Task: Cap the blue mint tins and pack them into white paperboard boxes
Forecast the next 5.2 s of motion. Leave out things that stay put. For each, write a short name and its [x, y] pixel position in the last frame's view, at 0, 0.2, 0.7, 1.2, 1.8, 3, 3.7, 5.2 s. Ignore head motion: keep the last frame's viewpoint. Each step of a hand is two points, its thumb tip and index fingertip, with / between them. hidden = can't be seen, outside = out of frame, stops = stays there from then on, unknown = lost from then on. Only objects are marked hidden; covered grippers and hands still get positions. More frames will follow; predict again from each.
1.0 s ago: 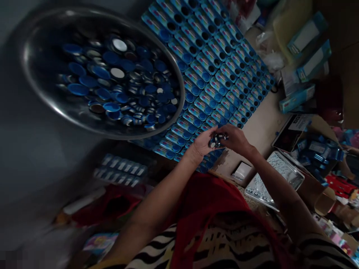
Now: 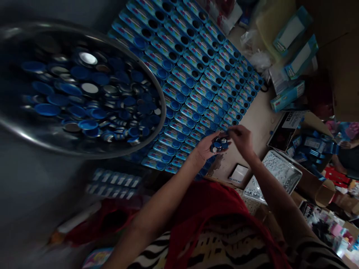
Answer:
handful of blue metal caps: [221, 142] [221, 139] [219, 133] [216, 144] [210, 132] [213, 136] [209, 143] [243, 84]
round blue metal cap: [229, 132] [240, 117] [241, 115] hidden hidden hidden hidden hidden
right hand: [231, 130]/[227, 128] [242, 118]/[241, 117] [240, 116]/[241, 114] [229, 136]/[227, 135] [237, 122]/[238, 118] [229, 126]/[229, 124] [230, 135]/[230, 135] [259, 86]/[261, 82]

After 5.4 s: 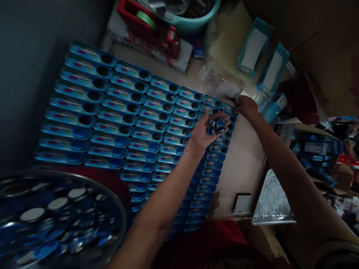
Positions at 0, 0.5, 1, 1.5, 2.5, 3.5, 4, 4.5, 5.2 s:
handful of blue metal caps: [216, 126] [221, 133] [216, 124] [217, 132] [212, 131] [205, 140] [207, 145] [202, 143] [205, 148]
left hand: [207, 110]/[223, 113] [218, 118]/[224, 117] [212, 110]/[221, 109] [213, 118]/[220, 117] [206, 116]/[217, 113] [202, 126]/[211, 120] [205, 133]/[215, 129] [202, 129]/[212, 125] [200, 132]/[212, 136]
right hand: [236, 112]/[237, 107] [223, 128]/[221, 128] [235, 118]/[235, 118] [225, 123]/[221, 121] [232, 125]/[234, 124] [233, 134]/[232, 133] [223, 137]/[221, 134] [233, 141]/[230, 138] [212, 144]/[208, 141]

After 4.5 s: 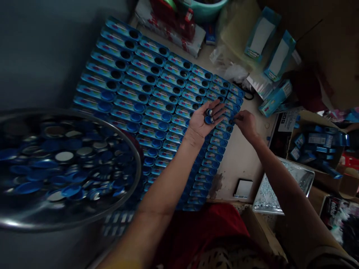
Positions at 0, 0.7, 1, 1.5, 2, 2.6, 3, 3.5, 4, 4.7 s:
handful of blue metal caps: [209, 117] [211, 121] [218, 123] [216, 124] [190, 119] [188, 146] [190, 139] [205, 100] [207, 103] [206, 105]
round blue metal cap: hidden hidden [219, 120] [234, 115] [231, 126] hidden hidden hidden hidden hidden
left hand: [210, 102]/[219, 100] [208, 106]/[219, 108] [214, 109]/[224, 106] [213, 108]/[223, 105] [190, 101]/[195, 106] [181, 130]/[188, 132] [190, 130]/[190, 126] [195, 82]/[210, 81] [193, 84]/[213, 86] [198, 87]/[210, 87]
right hand: [237, 119]/[235, 118] [218, 115]/[215, 113] [218, 120]/[219, 118] [237, 112]/[235, 109] [231, 128]/[231, 127] [230, 124]/[231, 121] [225, 124]/[221, 123] [228, 82]/[230, 80] [212, 89]/[214, 88] [225, 89]/[226, 88]

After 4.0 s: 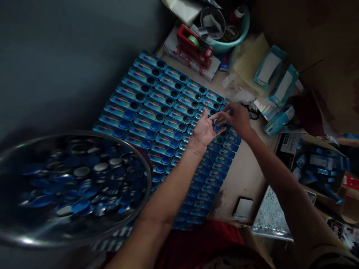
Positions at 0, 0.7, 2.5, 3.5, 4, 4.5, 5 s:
handful of blue metal caps: hidden hidden [64, 186] [180, 160] [206, 143] [209, 148] [199, 142]
left hand: [206, 110]/[223, 111] [209, 112]/[220, 112] [93, 170]/[86, 179] [185, 137]/[188, 150] [215, 140]/[211, 149] [212, 146]/[212, 150] [201, 123]/[202, 133]
right hand: [222, 114]/[224, 112] [233, 112]/[233, 111] [231, 116]/[237, 119] [221, 128]/[221, 128] [225, 124]/[229, 122] [219, 144]/[220, 141] [225, 130]/[226, 127]

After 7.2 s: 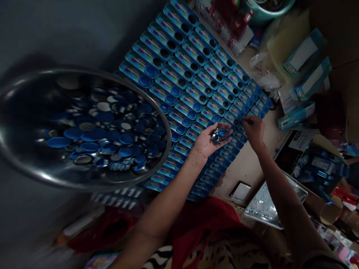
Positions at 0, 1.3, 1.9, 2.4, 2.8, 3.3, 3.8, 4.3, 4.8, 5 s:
handful of blue metal caps: [219, 135] [212, 137] [205, 121] [210, 131] [213, 114] [211, 121] [216, 107] [213, 116] [220, 101] [221, 98]
left hand: [218, 124]/[221, 125] [215, 126]/[216, 124] [196, 107]/[209, 104] [205, 113]/[214, 116] [205, 98]/[219, 97] [203, 105]/[216, 106] [205, 86]/[220, 87] [209, 96]/[221, 96] [213, 84]/[225, 84] [213, 80]/[225, 80]
right hand: [243, 122]/[240, 120] [219, 130]/[216, 125] [224, 105]/[223, 103] [210, 123]/[205, 125] [230, 100]/[229, 101] [214, 111]/[209, 113] [233, 94]/[233, 95] [221, 108]/[218, 107] [240, 88]/[238, 88] [234, 86]/[239, 87]

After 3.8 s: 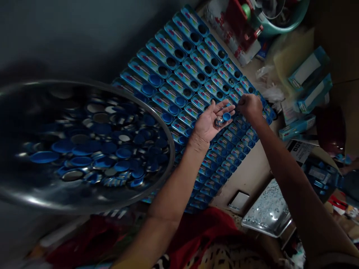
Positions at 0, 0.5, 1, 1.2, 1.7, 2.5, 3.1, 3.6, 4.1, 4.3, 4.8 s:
handful of blue metal caps: [222, 120] [218, 128] [226, 113] [228, 110] [226, 122] [225, 116] [224, 113] [231, 117] [231, 109] [226, 113] [226, 115]
round blue metal cap: hidden hidden hidden hidden [233, 118] [247, 98] [247, 96] hidden hidden hidden hidden
left hand: [213, 99]/[227, 99] [215, 108]/[228, 108] [220, 97]/[232, 97] [220, 92]/[232, 92] [225, 104]/[236, 105] [225, 99]/[236, 99] [219, 91]/[231, 89] [230, 98]/[239, 97] [227, 85]/[240, 84] [221, 89]/[234, 86] [224, 95]/[235, 93]
right hand: [238, 105]/[239, 106] [227, 120]/[224, 119] [245, 100]/[243, 99] [240, 96]/[244, 97] [233, 116]/[229, 119] [248, 104]/[246, 102] [245, 95]/[246, 94] [250, 102]/[246, 98] [246, 81]/[253, 84] [242, 92]/[243, 90] [240, 91]/[238, 88]

